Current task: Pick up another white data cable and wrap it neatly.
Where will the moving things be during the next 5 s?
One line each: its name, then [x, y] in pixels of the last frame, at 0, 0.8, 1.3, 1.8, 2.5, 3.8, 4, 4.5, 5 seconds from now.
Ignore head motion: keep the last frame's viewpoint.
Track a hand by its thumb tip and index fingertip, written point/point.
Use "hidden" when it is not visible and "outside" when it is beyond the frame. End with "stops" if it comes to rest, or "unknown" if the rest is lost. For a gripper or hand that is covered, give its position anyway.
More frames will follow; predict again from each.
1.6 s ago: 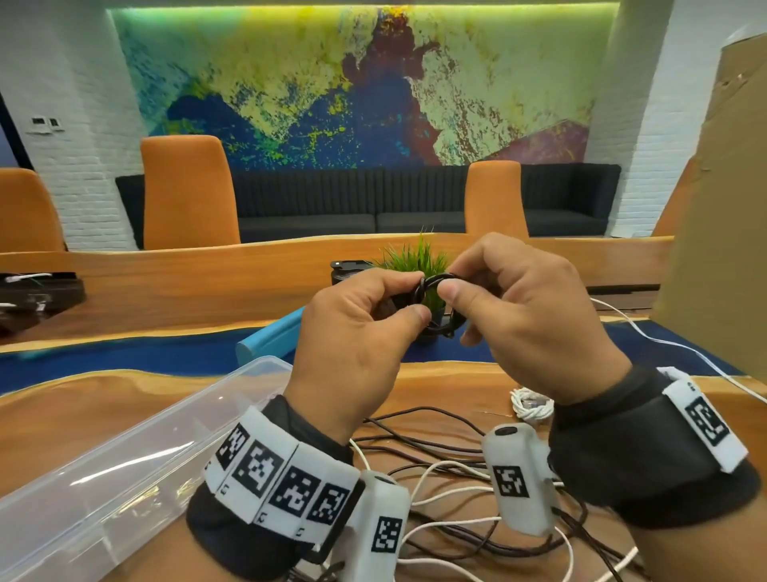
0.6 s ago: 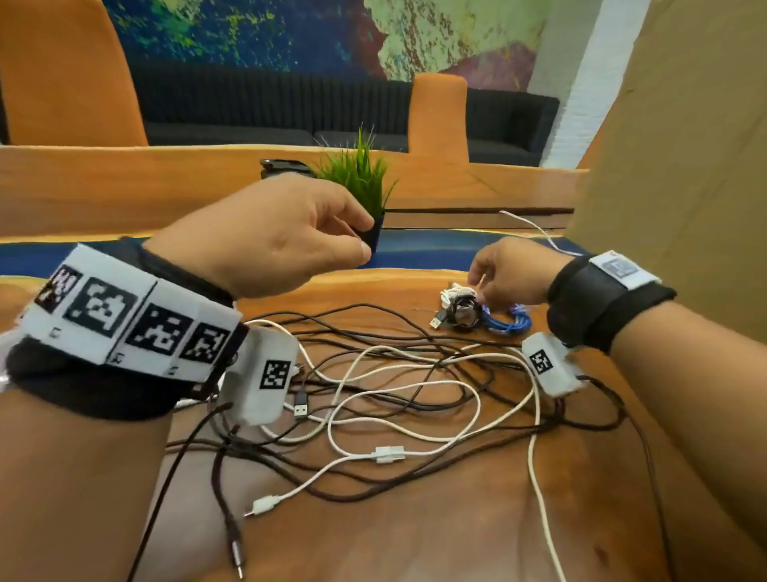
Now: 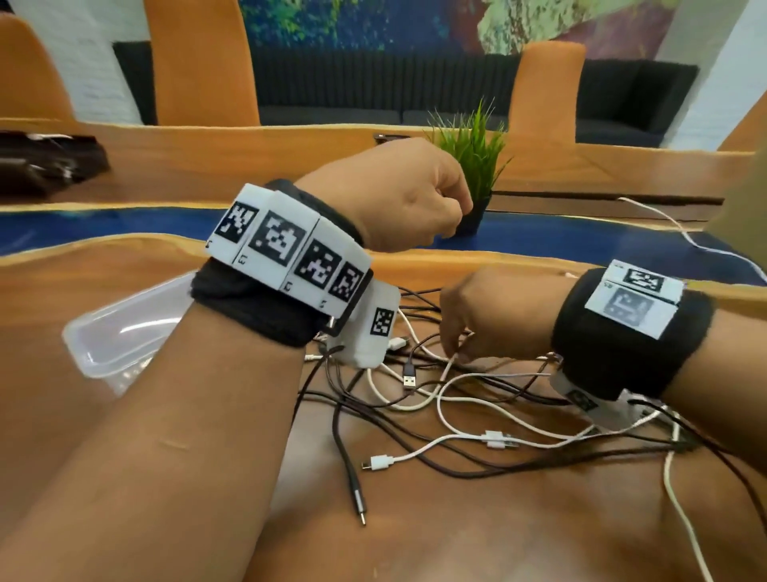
off-white data cable: [431, 386] [505, 123] [532, 28] [489, 95] [506, 36] [481, 112] [514, 115] [458, 64] [492, 108]
left hand: [459, 206]/[477, 210] [456, 137]/[475, 151] [468, 100]/[498, 119] [467, 83]/[489, 89] [478, 28]/[532, 33] [459, 128]/[452, 159] [475, 154]/[494, 182] [437, 43]/[478, 60] [469, 148]/[467, 161]
right hand: [451, 351]/[437, 349] [478, 160]/[472, 132] [543, 64]/[519, 63] [490, 163]/[475, 179] [486, 143]/[458, 116] [516, 117]/[495, 135] [550, 93]/[529, 102] [455, 183]/[444, 193] [502, 134]/[497, 153]

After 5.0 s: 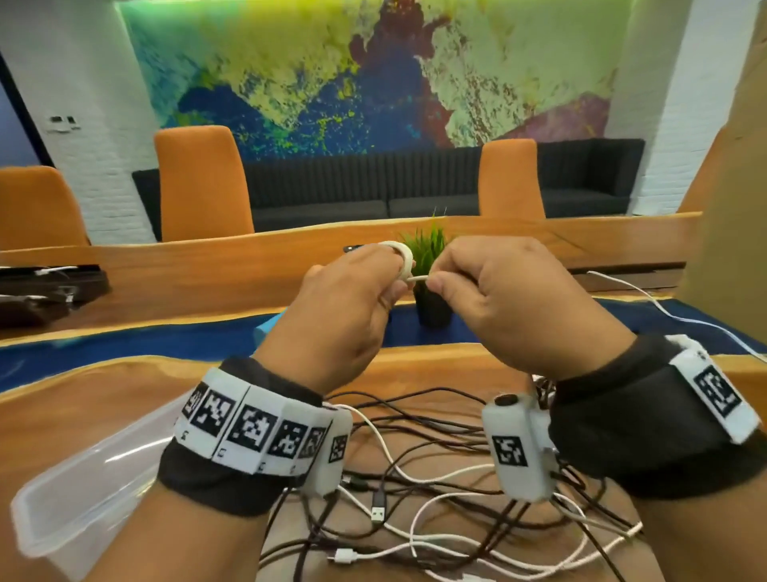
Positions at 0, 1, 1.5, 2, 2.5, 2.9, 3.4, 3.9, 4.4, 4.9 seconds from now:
off-white data cable: [405, 264] [409, 264] [415, 261] [420, 239] [422, 241] [403, 258] [365, 234] [430, 268] [430, 231] [423, 260]
left hand: [403, 282]/[407, 290] [381, 260]/[391, 283] [378, 255]/[375, 272] [375, 258]/[369, 276] [396, 271]/[393, 292] [382, 249]/[393, 257] [354, 193]/[395, 206] [409, 230]/[421, 271] [400, 184]/[424, 193] [384, 210]/[412, 218]
right hand: [427, 272]/[428, 286] [508, 198]/[486, 223] [437, 300]/[437, 309] [475, 260]/[472, 269] [465, 207]/[459, 215] [469, 222]/[464, 229] [410, 317]/[434, 349] [461, 195]/[456, 216] [433, 197]/[410, 214] [417, 210]/[387, 194]

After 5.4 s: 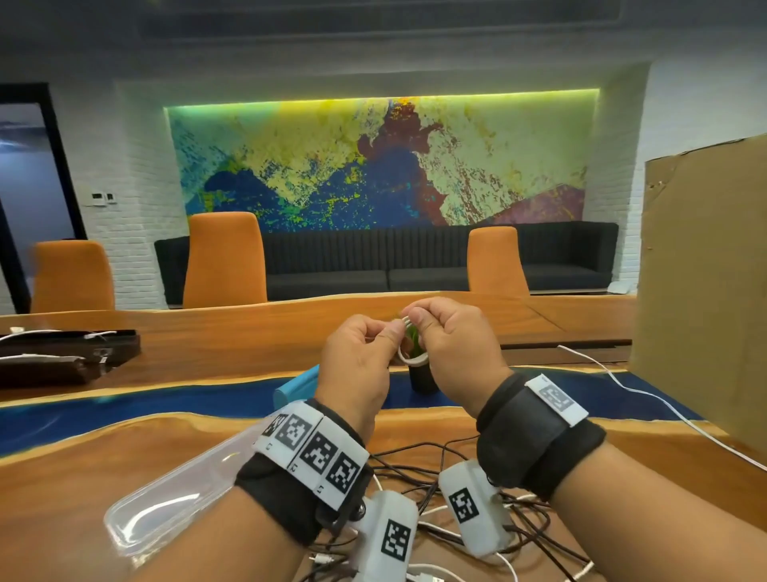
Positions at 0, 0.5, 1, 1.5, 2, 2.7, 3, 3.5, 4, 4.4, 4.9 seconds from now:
off-white data cable: [411, 343] [387, 338] [412, 336] [412, 321] [407, 342] [394, 360] [403, 362] [365, 360] [396, 366] stops
left hand: [398, 321]/[403, 329] [376, 328]/[380, 331] [403, 313]/[404, 320] [394, 314]/[403, 307] [402, 316]/[409, 314] [391, 341]/[405, 351] [398, 347]/[406, 347] [358, 334]/[368, 336] [383, 338]/[399, 337] stops
right hand: [415, 307]/[399, 314] [423, 327]/[407, 331] [413, 314]/[397, 323] [428, 304]/[406, 313] [405, 326]/[389, 325] [401, 344]/[390, 344] [406, 346]/[396, 348] [435, 369]/[430, 381] [479, 313]/[470, 308] [469, 328]/[456, 329] [445, 363]/[438, 365]

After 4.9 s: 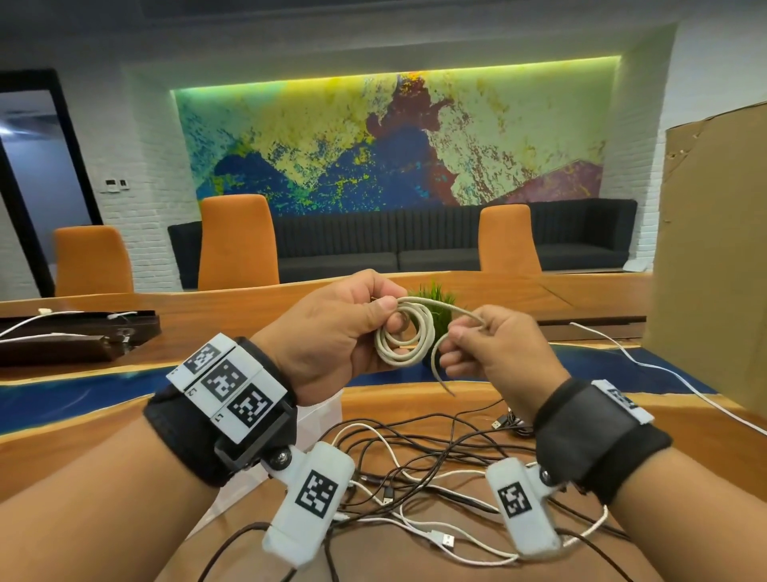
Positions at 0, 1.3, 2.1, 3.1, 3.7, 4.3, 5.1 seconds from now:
off-white data cable: [406, 332] [405, 335] [434, 326] [366, 306] [368, 332] [404, 307] [420, 300]
left hand: [394, 300]/[410, 302] [389, 301]/[407, 307] [421, 299]/[434, 304] [351, 281]/[364, 280] [355, 312]/[360, 330] [385, 284]/[408, 305] [407, 287]/[406, 300]
right hand: [455, 333]/[448, 334] [445, 320]/[433, 316] [437, 343]/[428, 328] [519, 325]/[506, 338] [529, 301]/[521, 313] [472, 302]/[462, 295] [418, 331]/[404, 311]

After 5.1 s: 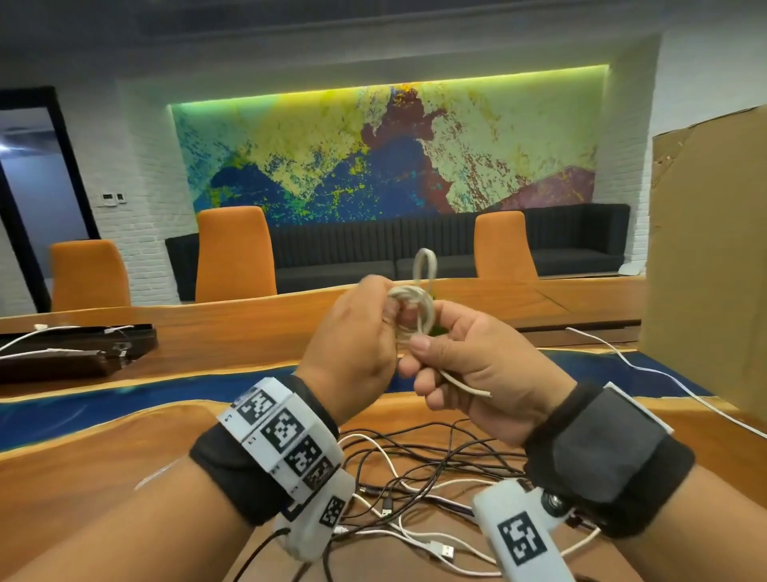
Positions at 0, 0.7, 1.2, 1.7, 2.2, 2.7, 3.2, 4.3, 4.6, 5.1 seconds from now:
off-white data cable: [412, 310] [422, 357] [423, 346] [418, 351] [433, 353] [431, 383] [425, 368] [443, 377] [427, 383] [435, 354]
left hand: [399, 297]/[399, 310] [412, 319]/[430, 342] [413, 314]/[423, 339] [415, 309]/[413, 295] [436, 311]/[439, 304] [444, 370]/[441, 366] [421, 339]/[435, 351] [442, 369]/[448, 346] [423, 370]/[427, 372] [430, 361]/[447, 359]
right hand: [411, 340]/[397, 321] [437, 386]/[432, 404] [449, 346]/[434, 341] [423, 339]/[425, 323] [431, 357]/[435, 364] [447, 335]/[467, 372] [458, 345]/[448, 340] [445, 383]/[428, 381] [442, 359]/[459, 377] [463, 321]/[463, 354]

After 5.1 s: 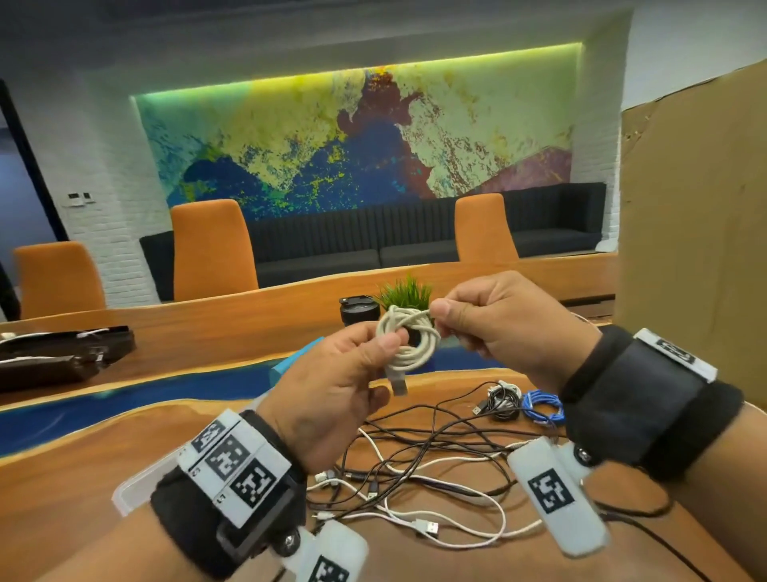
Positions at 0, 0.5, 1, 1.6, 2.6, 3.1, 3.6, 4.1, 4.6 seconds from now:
off-white data cable: [407, 337] [412, 405] [410, 368] [412, 357] [415, 346] [436, 339] [457, 334] [495, 344] [580, 401]
left hand: [402, 343]/[420, 341] [419, 401]/[422, 366] [411, 362]/[417, 318] [412, 343]/[412, 339] [409, 344]/[417, 332] [418, 316]/[420, 316] [446, 322]/[439, 321] [476, 325]/[473, 336] [425, 475]/[418, 461]
right hand: [434, 302]/[435, 335] [410, 350]/[418, 373] [414, 355]/[409, 375] [412, 366]/[408, 358] [426, 346]/[413, 334] [429, 310]/[413, 298] [464, 289]/[447, 302] [500, 329]/[496, 333] [600, 402]/[600, 409]

